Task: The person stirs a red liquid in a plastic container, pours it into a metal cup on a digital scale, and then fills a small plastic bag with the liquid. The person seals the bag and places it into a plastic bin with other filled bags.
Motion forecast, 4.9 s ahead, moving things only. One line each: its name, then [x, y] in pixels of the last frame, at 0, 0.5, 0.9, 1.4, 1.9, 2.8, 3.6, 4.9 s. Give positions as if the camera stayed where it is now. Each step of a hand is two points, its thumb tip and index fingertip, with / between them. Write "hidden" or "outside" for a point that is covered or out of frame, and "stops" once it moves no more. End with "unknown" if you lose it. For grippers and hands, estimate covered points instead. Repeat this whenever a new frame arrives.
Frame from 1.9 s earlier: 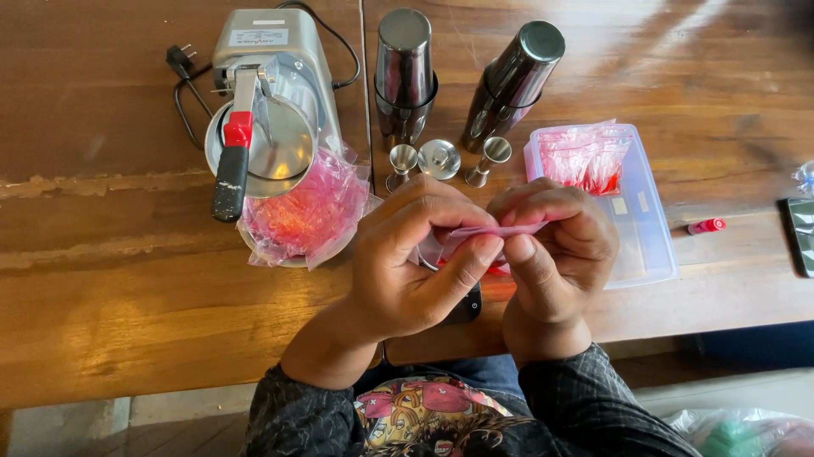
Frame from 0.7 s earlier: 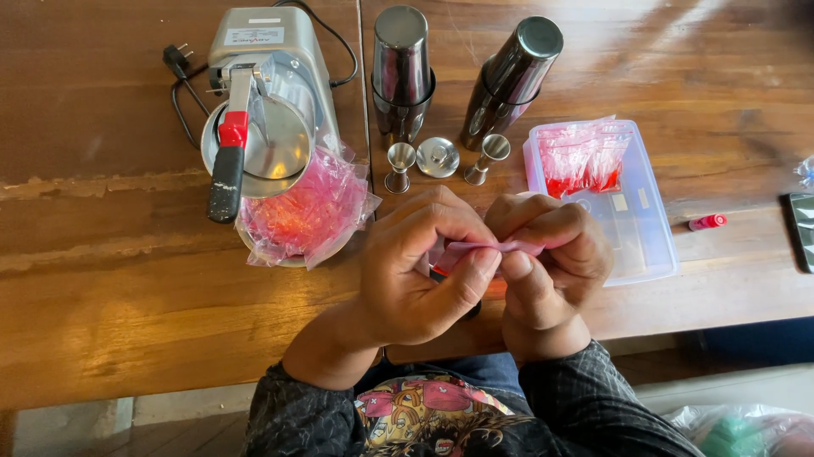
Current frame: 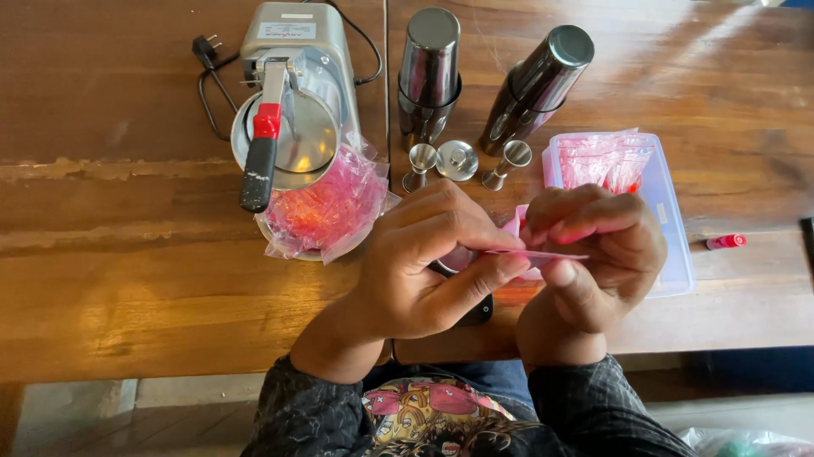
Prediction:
small zip bag of red liquid: [524, 258] [504, 245] [509, 238] [522, 237] [529, 236] [516, 181] [518, 212] [527, 220]
left hand: [520, 263]/[520, 254] [530, 260]/[523, 226] [516, 240]/[509, 239] [515, 239]/[514, 236] [513, 237]/[509, 235] [531, 241]/[521, 182] [497, 212]/[496, 205] [522, 251]/[518, 195]
right hand: [554, 268]/[566, 237] [546, 250]/[548, 236] [537, 240]/[538, 231] [546, 245]/[542, 230] [566, 224]/[553, 200] [522, 221]/[528, 175] [533, 214]/[520, 200] [571, 202]/[567, 207]

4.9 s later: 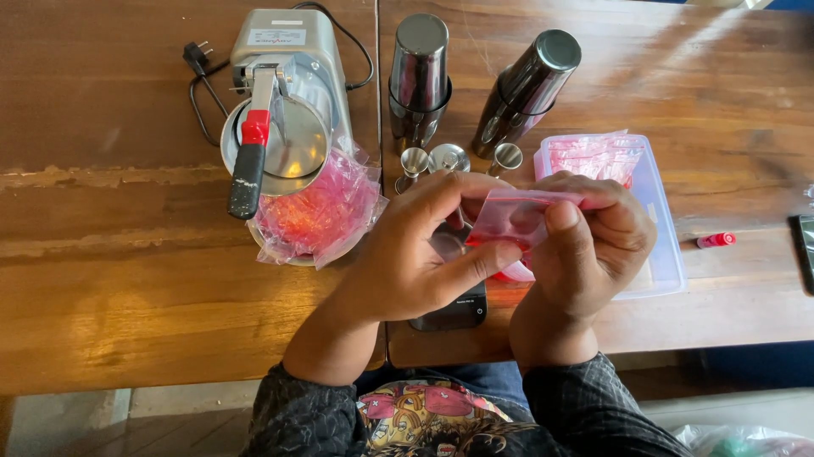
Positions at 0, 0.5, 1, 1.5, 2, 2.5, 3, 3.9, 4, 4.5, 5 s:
small zip bag of red liquid: [519, 221] [509, 212] [505, 220] [681, 199] [576, 172] stops
metal spoon: hidden hidden hidden [571, 254] [571, 254] [572, 252] [565, 224] [571, 245] [578, 253] [584, 254] [574, 265]
left hand: [514, 251]/[510, 196] [486, 207]/[489, 209] [457, 202]/[475, 174] [401, 250]/[406, 209] [503, 241]/[509, 204] [509, 274]/[510, 240] [509, 269]/[502, 247] [519, 279]/[515, 250] [516, 289]/[523, 239] [359, 305]/[356, 289] [355, 289]/[357, 262]
right hand: [562, 202]/[559, 207] [539, 209]/[542, 210] [541, 214]/[540, 210] [734, 182]/[747, 191] [586, 165]/[587, 162] [563, 277]/[597, 277] [552, 238]/[554, 231] [552, 256]/[551, 257] [551, 260]/[547, 267] [555, 245]/[551, 250] [553, 258]/[557, 264]

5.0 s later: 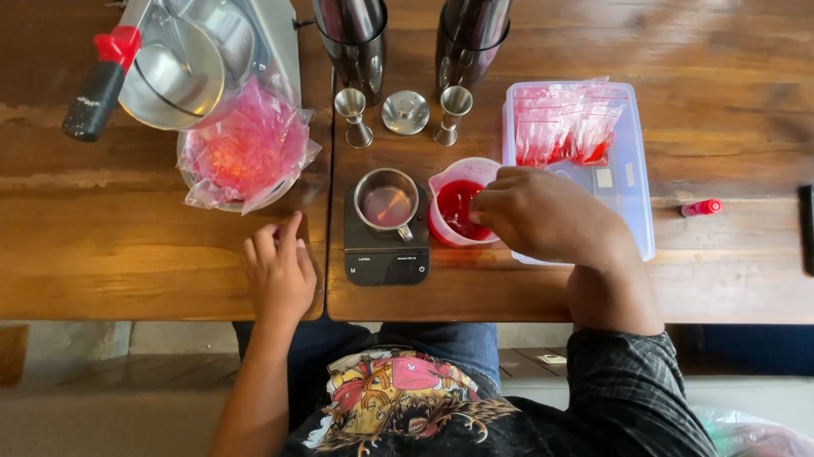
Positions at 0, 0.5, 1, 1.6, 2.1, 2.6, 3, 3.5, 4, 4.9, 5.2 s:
metal spoon: [471, 221] [454, 216] [447, 208] [450, 209] [455, 205] [459, 202] [470, 206] [466, 210] [456, 212] [454, 198] [461, 208]
left hand: [296, 244]/[298, 216] [299, 223]/[307, 203] [299, 221]/[307, 201] [299, 221]/[308, 203] [299, 220]/[307, 203] [297, 221]/[306, 204] [299, 221]/[306, 203] [299, 221]/[306, 203] [300, 220]/[307, 203] [310, 217]/[306, 202] [310, 218]/[306, 202]
right hand: [483, 218]/[490, 226] [466, 223]/[472, 230] [456, 222]/[464, 226] [463, 222]/[467, 227] [455, 212]/[458, 220] [465, 199]/[462, 205] [481, 203]/[482, 208] [476, 210]/[475, 217] [465, 219]/[471, 224] [461, 191]/[460, 195] [473, 204]/[473, 212]

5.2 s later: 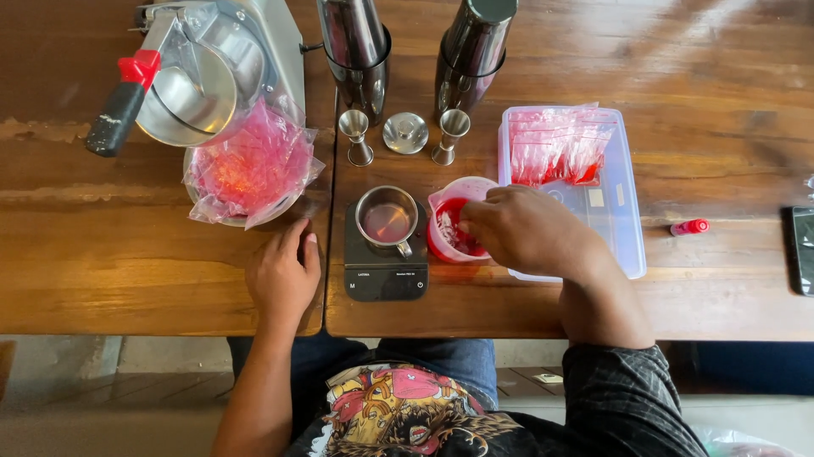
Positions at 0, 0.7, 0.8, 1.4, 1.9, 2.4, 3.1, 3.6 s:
right hand: [470, 224]/[471, 232] [470, 213]/[469, 216] [460, 214]/[458, 213] [465, 206]/[461, 211] [474, 212]/[476, 214] [466, 223]/[473, 229] [465, 206]/[459, 210] [468, 208]/[471, 216]

